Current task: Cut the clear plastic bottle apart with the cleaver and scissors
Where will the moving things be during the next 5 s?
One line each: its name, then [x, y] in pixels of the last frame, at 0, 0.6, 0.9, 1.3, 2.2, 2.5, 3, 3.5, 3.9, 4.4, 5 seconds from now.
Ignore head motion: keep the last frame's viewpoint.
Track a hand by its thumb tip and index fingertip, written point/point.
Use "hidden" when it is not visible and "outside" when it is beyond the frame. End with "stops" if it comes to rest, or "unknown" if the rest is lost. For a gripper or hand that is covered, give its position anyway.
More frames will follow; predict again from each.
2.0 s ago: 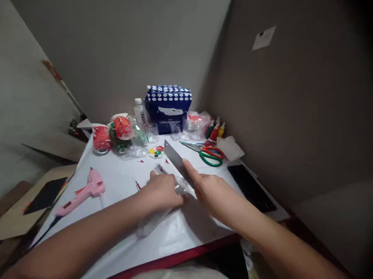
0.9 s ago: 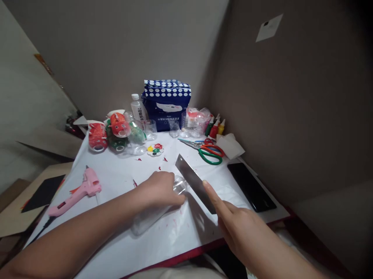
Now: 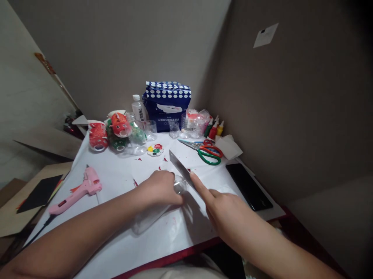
clear plastic bottle without cap: [156, 208] [155, 205] [157, 209] [155, 207] [158, 209] [156, 209] [158, 205] [161, 181] [163, 170] [158, 160] [158, 158]
steel cleaver with black handle: [186, 174] [196, 184] [178, 162] [194, 182] [180, 167] [181, 166] [217, 170] [205, 146] [198, 156] [195, 160] [196, 161]
left hand: [182, 197]/[172, 190] [182, 195]/[171, 188] [182, 199]/[172, 189] [183, 197]/[172, 189] [182, 199]/[172, 191] [183, 199]/[172, 191] [184, 193]/[169, 189] [185, 176]/[169, 169] [181, 172]/[168, 161] [174, 165]/[164, 149] [174, 162]/[165, 144]
right hand: [220, 209]/[193, 173] [232, 223]/[201, 181] [205, 194]/[184, 160] [230, 221]/[201, 182] [213, 204]/[187, 169] [207, 198]/[186, 167] [232, 194]/[231, 164] [205, 161]/[199, 156] [201, 168]/[198, 165] [202, 173]/[198, 168] [189, 195]/[185, 201]

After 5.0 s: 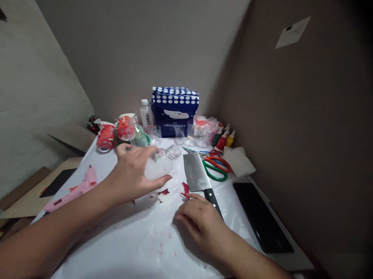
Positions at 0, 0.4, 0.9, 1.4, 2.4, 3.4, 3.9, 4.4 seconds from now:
clear plastic bottle without cap: [152, 169] [168, 192] [168, 195] [149, 161] [142, 152] [96, 136] [96, 133] [110, 134]
left hand: [168, 176]/[161, 153] [180, 203]/[176, 180] [174, 207]/[172, 186] [163, 167]/[157, 146] [156, 158]/[147, 135] [125, 151]/[90, 114] [123, 148]/[88, 112] [135, 147]/[106, 116]
right hand: [182, 216]/[177, 222] [190, 203]/[195, 175] [189, 201]/[188, 181] outside/[159, 253] outside/[157, 252] [155, 185]/[157, 178] stops

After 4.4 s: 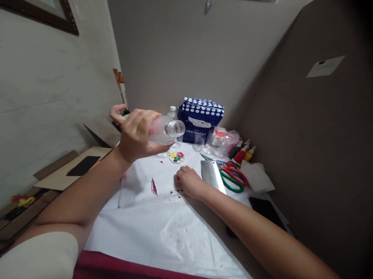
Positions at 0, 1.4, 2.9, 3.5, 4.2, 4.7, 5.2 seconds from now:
clear plastic bottle without cap: [159, 129] [148, 122] [149, 122] [171, 153] [168, 207] stops
steel cleaver with black handle: [213, 177] [213, 177] [213, 177] [216, 183] [212, 190] [205, 193] [197, 177]
left hand: [172, 143]/[161, 116] [167, 136]/[148, 110] [168, 135]/[148, 107] [185, 164]/[183, 147] [196, 208]/[182, 197] [194, 206]/[182, 197] [192, 208]/[183, 193]
right hand: [176, 183]/[176, 175] [174, 186]/[176, 178] [179, 184]/[181, 177] [226, 201]/[224, 181] [231, 219]/[225, 192] [232, 237]/[213, 192] [216, 206]/[202, 171]

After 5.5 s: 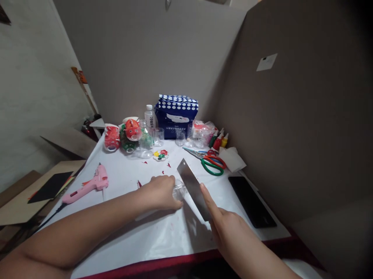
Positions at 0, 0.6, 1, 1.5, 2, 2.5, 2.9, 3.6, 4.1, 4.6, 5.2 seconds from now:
clear plastic bottle without cap: [159, 205] [158, 201] [156, 208] [156, 210] stops
steel cleaver with black handle: [195, 190] [188, 173] [194, 174] [193, 181] [192, 182] [194, 176] [189, 182] [194, 191] [181, 170] [188, 177] [192, 186]
left hand: [181, 201]/[173, 188] [179, 194]/[170, 188] [183, 200]/[169, 196] [180, 202]/[171, 196] [181, 203]/[171, 196] [182, 202]/[172, 195] [182, 206]/[172, 194] [180, 205]/[170, 195] [180, 203]/[169, 196] [180, 206]/[170, 196] [180, 209]/[172, 196]
right hand: [221, 228]/[202, 185] [206, 193]/[197, 165] [214, 198]/[204, 168] [218, 211]/[200, 177] [217, 212]/[200, 177] [218, 204]/[203, 171] [218, 219]/[193, 180] [228, 235]/[201, 188] [205, 197]/[186, 165] [213, 203]/[195, 170] [222, 219]/[197, 179]

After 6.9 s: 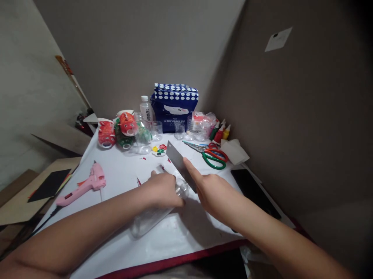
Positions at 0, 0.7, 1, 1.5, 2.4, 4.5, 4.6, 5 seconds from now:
steel cleaver with black handle: [182, 167] [184, 167] [199, 189] [199, 189] [193, 180] [184, 165] [185, 165] [188, 171]
right hand: [207, 191]/[186, 159] [212, 200]/[191, 165] [235, 232]/[203, 185] [233, 230]/[205, 185] [227, 224]/[197, 178] [203, 187]/[190, 158] [204, 188]/[191, 159] [211, 197]/[196, 165]

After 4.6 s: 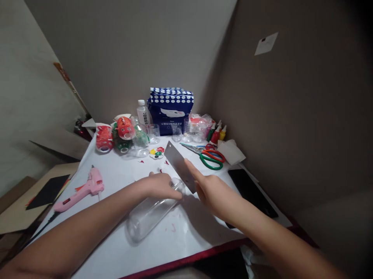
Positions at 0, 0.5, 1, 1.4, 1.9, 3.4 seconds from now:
steel cleaver with black handle: [181, 167] [184, 172] [194, 187] [190, 181] [180, 165] [193, 186]
right hand: [200, 189]/[187, 161] [207, 197]/[192, 166] [220, 216]/[202, 181] [218, 214]/[196, 177] [200, 189]/[188, 161] [223, 224]/[199, 182]

